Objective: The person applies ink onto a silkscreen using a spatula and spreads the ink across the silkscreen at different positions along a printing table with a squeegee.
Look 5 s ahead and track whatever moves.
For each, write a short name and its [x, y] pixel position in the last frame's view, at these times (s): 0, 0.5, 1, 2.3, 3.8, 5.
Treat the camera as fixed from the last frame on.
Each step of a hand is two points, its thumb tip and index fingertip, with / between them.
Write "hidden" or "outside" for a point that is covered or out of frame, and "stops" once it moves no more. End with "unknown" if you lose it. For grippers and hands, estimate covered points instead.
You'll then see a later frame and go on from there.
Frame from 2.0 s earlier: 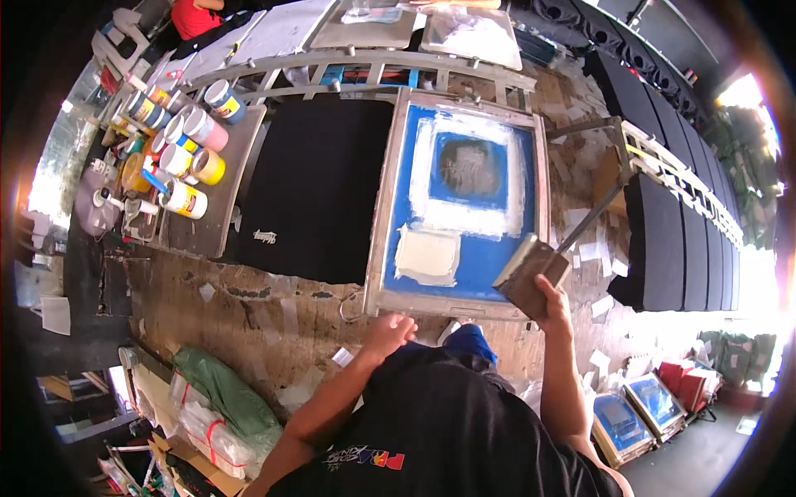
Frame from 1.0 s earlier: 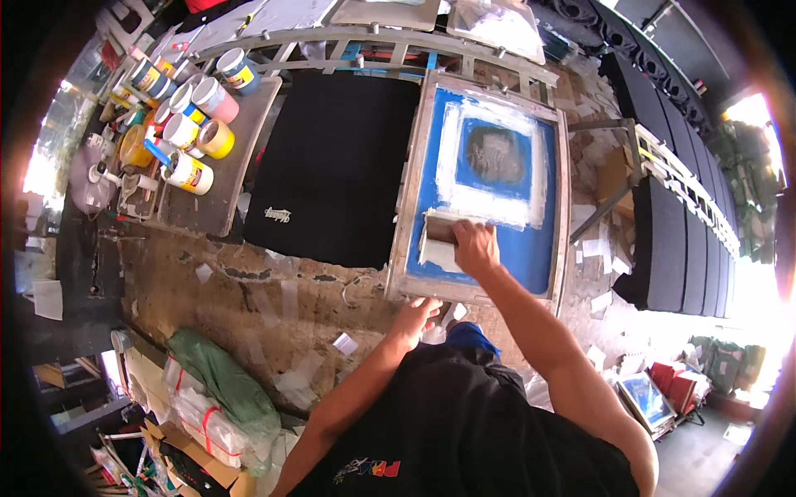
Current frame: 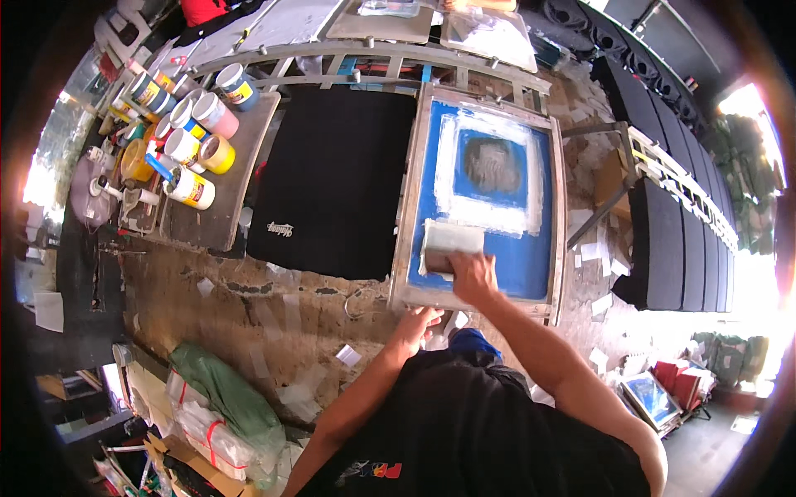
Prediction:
blue silkscreen frame: [484, 195] [484, 195] [489, 197] [649, 244] [676, 254] [674, 255]
wooden squeegee: [451, 261] [470, 244] [452, 289] [655, 325] [683, 295] [681, 278]
left hand: [434, 307]/[440, 309] [390, 293]/[394, 300] [391, 291]/[394, 299] [586, 263]/[571, 270] [636, 288]/[621, 284] [643, 321]/[636, 320]
right hand: [460, 272]/[453, 258] [479, 256]/[471, 242] [464, 304]/[460, 279] [666, 323]/[656, 318] [689, 293]/[683, 292] [682, 282]/[679, 277]

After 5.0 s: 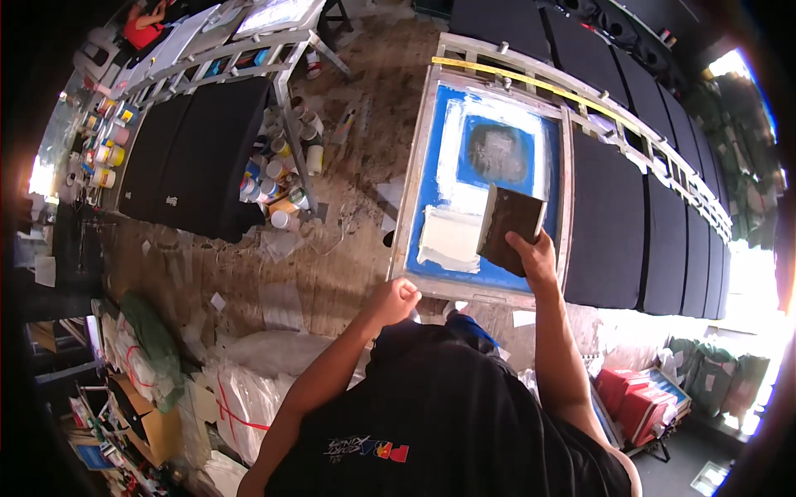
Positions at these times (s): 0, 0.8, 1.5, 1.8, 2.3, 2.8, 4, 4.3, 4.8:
blue silkscreen frame: [488, 186] [488, 186] [488, 186] [488, 186] [488, 186] [488, 186] [498, 187] [580, 216] [603, 223]
wooden squeegee: [511, 229] [453, 218] [444, 266] [449, 253] [444, 264] [470, 231] [562, 266] [625, 292] [637, 282]
left hand: [419, 296]/[413, 293] [420, 292]/[432, 298] [424, 299]/[436, 297] [423, 296]/[431, 301] [421, 297]/[431, 300] [385, 273]/[391, 283] [390, 240]/[389, 246] [494, 279]/[489, 277] [535, 271]/[530, 274]
right hand: [510, 237]/[512, 228] [463, 228]/[454, 216] [459, 271]/[451, 257] [460, 262]/[451, 248] [454, 274]/[446, 260] [485, 242]/[476, 230] [574, 263]/[567, 261] [636, 288]/[626, 283] [649, 280]/[640, 277]

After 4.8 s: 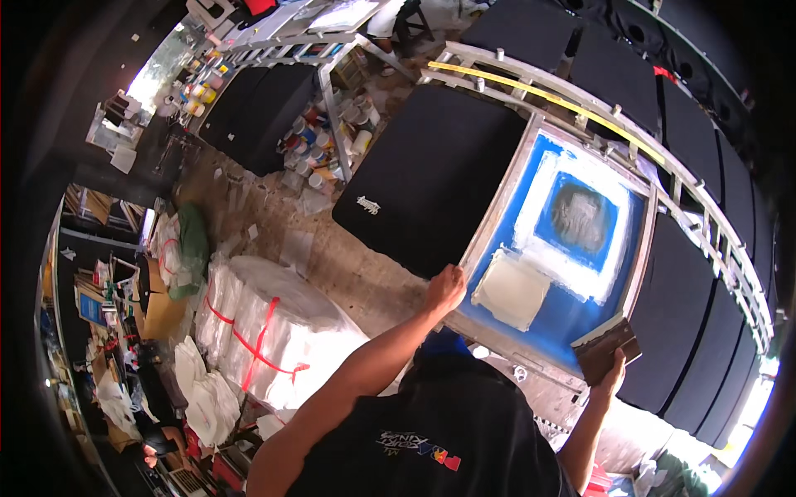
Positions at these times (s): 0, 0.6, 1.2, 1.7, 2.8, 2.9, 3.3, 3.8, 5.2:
blue silkscreen frame: [560, 246] [570, 247] [564, 245] [564, 245] [564, 245] [564, 245] [564, 245] [564, 245] [645, 317]
wooden squeegee: [606, 348] [597, 346] [594, 338] [523, 267] [495, 317] [506, 303] [497, 314] [532, 279] [654, 397]
left hand: [459, 270]/[457, 273] [465, 267]/[454, 250] [460, 325]/[461, 267] [463, 326]/[469, 266] [463, 328]/[469, 267] [463, 328]/[469, 267] [463, 328]/[467, 268] [450, 295]/[451, 313] [539, 339]/[530, 336]
right hand: [621, 351]/[615, 344] [606, 348]/[605, 343] [602, 342]/[601, 333] [526, 280]/[524, 266] [506, 325]/[503, 311] [514, 314]/[511, 300] [507, 326]/[505, 309] [538, 292]/[534, 280] [661, 398]/[658, 392]

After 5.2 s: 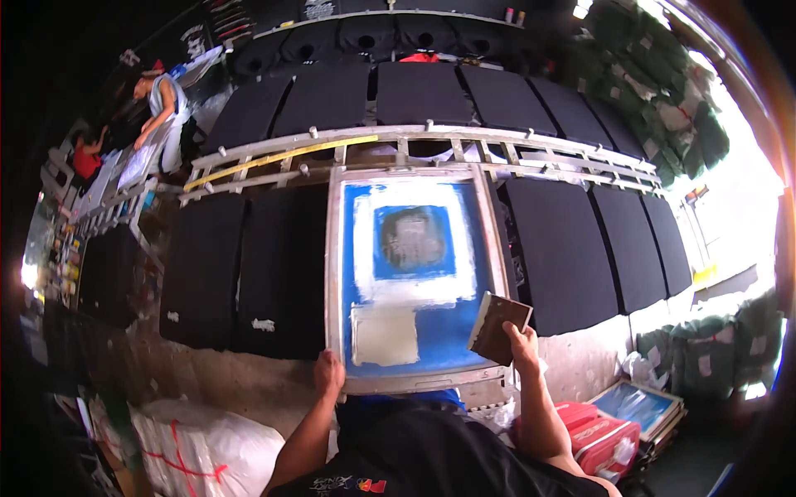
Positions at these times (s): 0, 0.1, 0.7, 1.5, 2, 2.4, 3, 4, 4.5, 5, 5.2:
blue silkscreen frame: [413, 273] [428, 272] [445, 261] stops
wooden squeegee: [500, 328] [513, 325] [525, 306] [501, 318] [473, 305] [421, 298] [424, 313] [424, 336] [431, 312] [430, 352] [488, 316]
left hand: [328, 351]/[330, 353] [342, 347]/[343, 353] [373, 330]/[357, 320] [411, 370]/[378, 332] [405, 373]/[379, 329] [404, 374]/[379, 327] [404, 376]/[377, 328] [404, 376]/[376, 328] [381, 364]/[387, 372] [379, 361]/[391, 370] [371, 344]/[379, 354]
right hand: [506, 324]/[503, 321] [518, 321]/[514, 318] [531, 301]/[526, 301] [508, 318]/[499, 307] [471, 313]/[474, 309] [432, 301]/[422, 291] [437, 325]/[425, 313] [433, 341]/[423, 331] [445, 321]/[438, 311] [441, 361]/[433, 346] [489, 323]/[498, 314]

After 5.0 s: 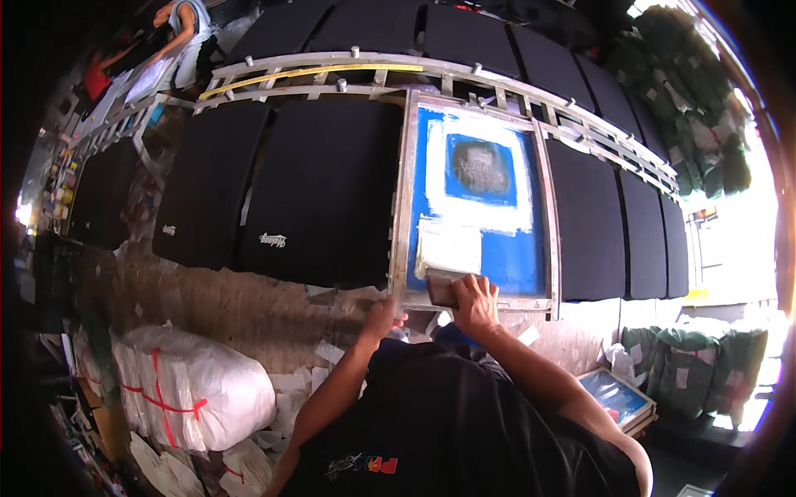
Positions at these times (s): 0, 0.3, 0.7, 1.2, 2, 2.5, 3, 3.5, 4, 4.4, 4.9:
blue silkscreen frame: [476, 199] [470, 199] [479, 203] [566, 226] [573, 220] stops
wooden squeegee: [450, 290] [515, 261] [551, 270] [614, 286] [619, 274] [624, 272] [616, 268] [575, 257] [569, 274] [569, 280] [571, 265]
left hand: [391, 294]/[400, 306] [384, 274]/[389, 287] [379, 267]/[374, 275] [497, 288]/[487, 297] [533, 276]/[514, 266] [552, 311]/[541, 277] [550, 312]/[542, 276] stops
right hand: [459, 301]/[454, 283] [515, 268]/[525, 262] [564, 265]/[556, 264] [624, 282]/[617, 280] [628, 269]/[621, 267] [637, 268]/[624, 263] [624, 270]/[616, 262] [584, 261]/[578, 252] [578, 277]/[570, 269] [577, 284]/[570, 276] [579, 272]/[572, 266]

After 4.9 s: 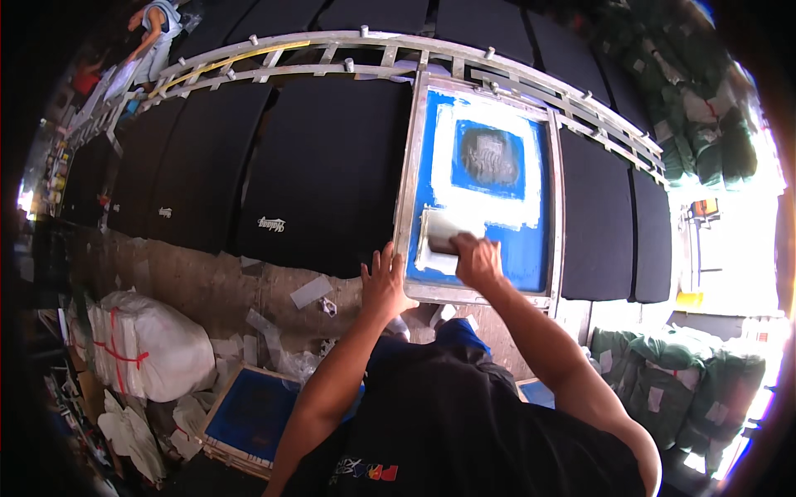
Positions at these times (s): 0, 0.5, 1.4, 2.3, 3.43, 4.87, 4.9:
blue silkscreen frame: [483, 189] [483, 189] [481, 186] [552, 215] [593, 221] [603, 222] [603, 222]
wooden squeegee: [453, 244] [462, 264] [468, 264] [606, 286] [633, 269] [574, 264] [575, 264]
left hand: [414, 303]/[400, 255] [407, 295]/[382, 265] [388, 276]/[390, 293] [466, 291]/[452, 296] [550, 276]/[524, 261] [550, 313]/[551, 272] [550, 313]/[551, 272]
right hand: [464, 254]/[455, 245] [476, 275]/[468, 262] [486, 284]/[486, 267] [616, 284]/[607, 282] [644, 263]/[634, 263] [581, 266]/[570, 267] [584, 267]/[572, 267]

